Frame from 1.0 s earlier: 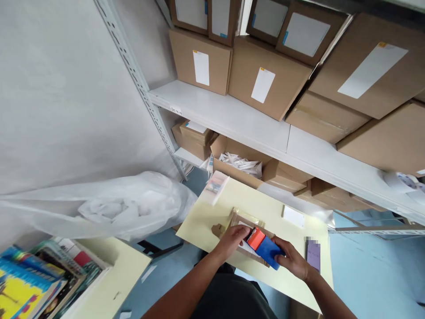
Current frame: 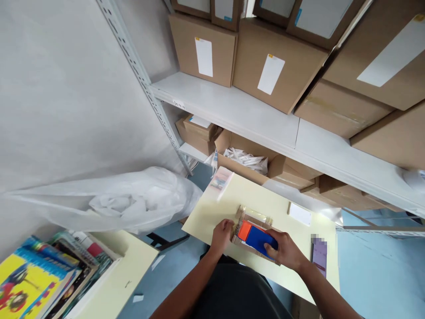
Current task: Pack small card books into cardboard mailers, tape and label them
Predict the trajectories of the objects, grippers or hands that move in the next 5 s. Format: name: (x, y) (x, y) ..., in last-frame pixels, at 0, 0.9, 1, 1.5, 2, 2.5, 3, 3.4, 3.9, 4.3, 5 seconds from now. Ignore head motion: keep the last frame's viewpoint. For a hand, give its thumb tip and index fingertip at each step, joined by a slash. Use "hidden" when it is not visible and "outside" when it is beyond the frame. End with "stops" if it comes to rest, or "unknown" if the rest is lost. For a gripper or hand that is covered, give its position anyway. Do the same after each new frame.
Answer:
small cardboard box with white labels: (255, 232) (257, 233) (259, 233) (267, 233) (273, 234) (278, 236) (284, 237) (286, 236) (304, 250) (302, 244) (299, 245)
orange and blue tape dispenser: (257, 238) (254, 231) (256, 233) (259, 233) (269, 240) (290, 253) (285, 246) (304, 258) (300, 256) (306, 259) (300, 251)
left hand: (231, 221)/(233, 229) (242, 229)/(247, 212) (242, 228)/(248, 212) (241, 228)/(248, 212) (241, 228)/(248, 213) (243, 233)/(247, 210) (250, 247)/(264, 219) (248, 243)/(263, 219) (257, 252)/(277, 237) (267, 252)/(282, 237) (267, 252)/(278, 242)
right hand: (266, 244)/(262, 239) (258, 235)/(260, 234) (259, 237)/(262, 236) (262, 235)/(267, 238) (270, 240)/(277, 244) (293, 257)/(297, 259) (287, 253)/(287, 248) (309, 266)/(311, 264) (301, 260)/(303, 258) (308, 266)/(309, 263) (295, 255)/(291, 254)

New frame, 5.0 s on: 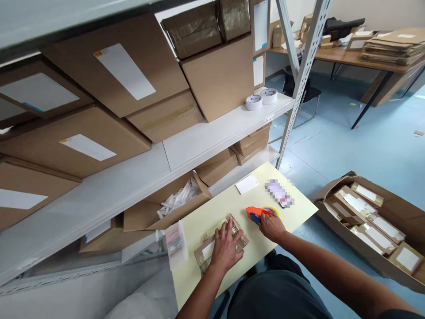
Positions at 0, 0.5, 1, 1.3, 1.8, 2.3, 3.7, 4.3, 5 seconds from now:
small cardboard box with white labels: (221, 243) (223, 243) (209, 235) (220, 243) (212, 239) (210, 243) (216, 239) stops
pink card book in plastic sleeve: (175, 243) (175, 243) (175, 243) (175, 243) (175, 243) (175, 243) (175, 243) (175, 243) (166, 243)
left hand: (242, 249)/(242, 232) (226, 241)/(216, 224) (192, 263)/(191, 254) (200, 259)/(198, 256) (199, 263)/(197, 250) (191, 260)/(200, 258) (205, 253)/(202, 243) (188, 252)/(189, 244) (179, 248)/(169, 247)
right hand: (260, 222)/(261, 222) (246, 234)/(244, 221) (242, 234)/(235, 221) (250, 235)/(246, 230) (241, 231)/(239, 229) (233, 225)/(235, 226) (232, 228)/(224, 213) (239, 209)/(244, 201) (241, 229)/(245, 213)

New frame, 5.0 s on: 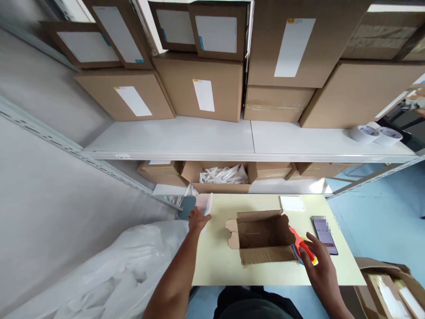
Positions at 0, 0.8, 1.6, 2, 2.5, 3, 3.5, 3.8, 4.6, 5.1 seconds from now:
orange and blue tape dispenser: (301, 247) (301, 247) (301, 247) (301, 247) (301, 247) (301, 247) (297, 240) (303, 230) (276, 242) (272, 244)
pink card book in plastic sleeve: (203, 205) (257, 213) (285, 239) (285, 239) (285, 239) (285, 239) hidden hidden hidden hidden
left hand: (208, 216)/(199, 209) (239, 230)/(242, 212) (244, 233)/(245, 221) (258, 255)/(255, 236) (248, 232)/(248, 230) (243, 231)/(240, 213) (245, 231)/(243, 225) (239, 233)/(240, 228) (249, 229)/(258, 233) (249, 235)/(252, 239)
right hand: (301, 248)/(306, 234) (292, 240)/(287, 229) (293, 246)/(292, 227) (278, 268)/(276, 239) (281, 240)/(282, 222) (277, 236)/(282, 219) (293, 251)/(292, 248) (306, 243)/(306, 242) (290, 248)/(286, 247) (281, 247)/(280, 246)

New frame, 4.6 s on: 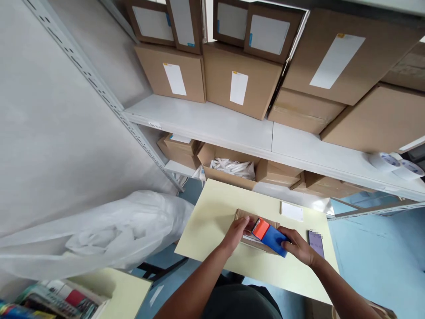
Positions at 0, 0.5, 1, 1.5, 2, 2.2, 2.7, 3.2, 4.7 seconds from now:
orange and blue tape dispenser: (270, 237) (265, 236) (263, 231) (268, 230) (266, 230) (267, 231) (270, 229) (296, 241) (292, 245)
left hand: (248, 217)/(255, 224) (247, 223)/(248, 228) (220, 212)/(221, 216) (226, 212)/(228, 217) (231, 216)/(232, 221) (231, 216)/(233, 220) (252, 249)/(251, 212) (249, 245)/(251, 214) (249, 252)/(269, 236)
right hand: (283, 245)/(279, 243) (274, 241)/(273, 241) (269, 234)/(272, 235) (273, 234)/(277, 236) (272, 236)/(274, 236) (272, 236)/(276, 237) (272, 232)/(275, 234) (295, 247)/(299, 245) (285, 249)/(287, 245)

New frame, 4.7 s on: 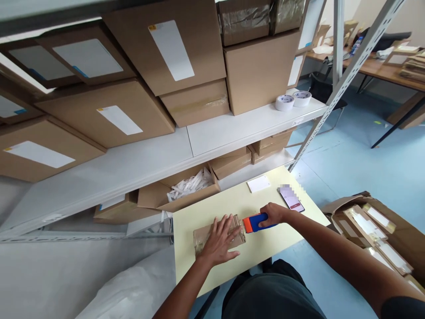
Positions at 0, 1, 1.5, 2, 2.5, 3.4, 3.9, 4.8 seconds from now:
orange and blue tape dispenser: (257, 222) (264, 216) (269, 218) (268, 221) (266, 226) (265, 246) (258, 250) (256, 269)
left hand: (236, 252)/(242, 226) (243, 243)/(244, 228) (230, 247)/(230, 217) (201, 229)/(205, 225) (204, 223)/(204, 223) (254, 232)/(254, 233) (238, 222)/(239, 226) (238, 221)/(243, 216)
right hand: (260, 226)/(263, 220) (262, 221)/(264, 220) (271, 226)/(267, 223) (272, 232)/(270, 226) (270, 239)/(268, 231) (271, 262)/(267, 250) (265, 264)/(263, 258) (255, 255)/(255, 269)

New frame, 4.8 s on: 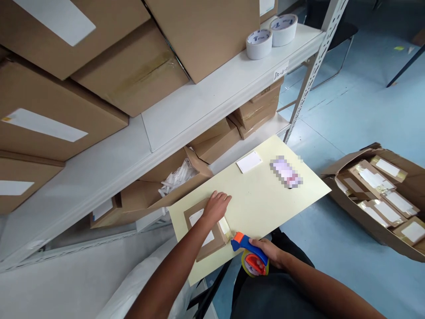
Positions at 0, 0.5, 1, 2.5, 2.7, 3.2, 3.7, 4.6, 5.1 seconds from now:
small cardboard box with white labels: (207, 229) (206, 225) (208, 229) (203, 231) (209, 225) (211, 222) (207, 217) (204, 220) (211, 217)
orange and blue tape dispenser: (251, 252) (252, 229) (256, 231) (260, 243) (253, 219) (253, 238) (256, 239) (251, 238) (249, 215)
left hand: (227, 208)/(233, 202) (223, 228)/(220, 213) (219, 218)/(212, 213) (230, 226)/(233, 215) (227, 204)/(227, 199) (204, 191)/(204, 190) (233, 225)/(237, 209) (213, 194)/(210, 185) (230, 197)/(230, 195)
right hand: (249, 238)/(250, 251) (252, 214)/(247, 225) (254, 216)/(249, 228) (258, 225)/(253, 235) (256, 207)/(248, 214) (255, 223)/(249, 235) (257, 223)/(251, 233) (251, 223)/(246, 232) (252, 206)/(245, 212)

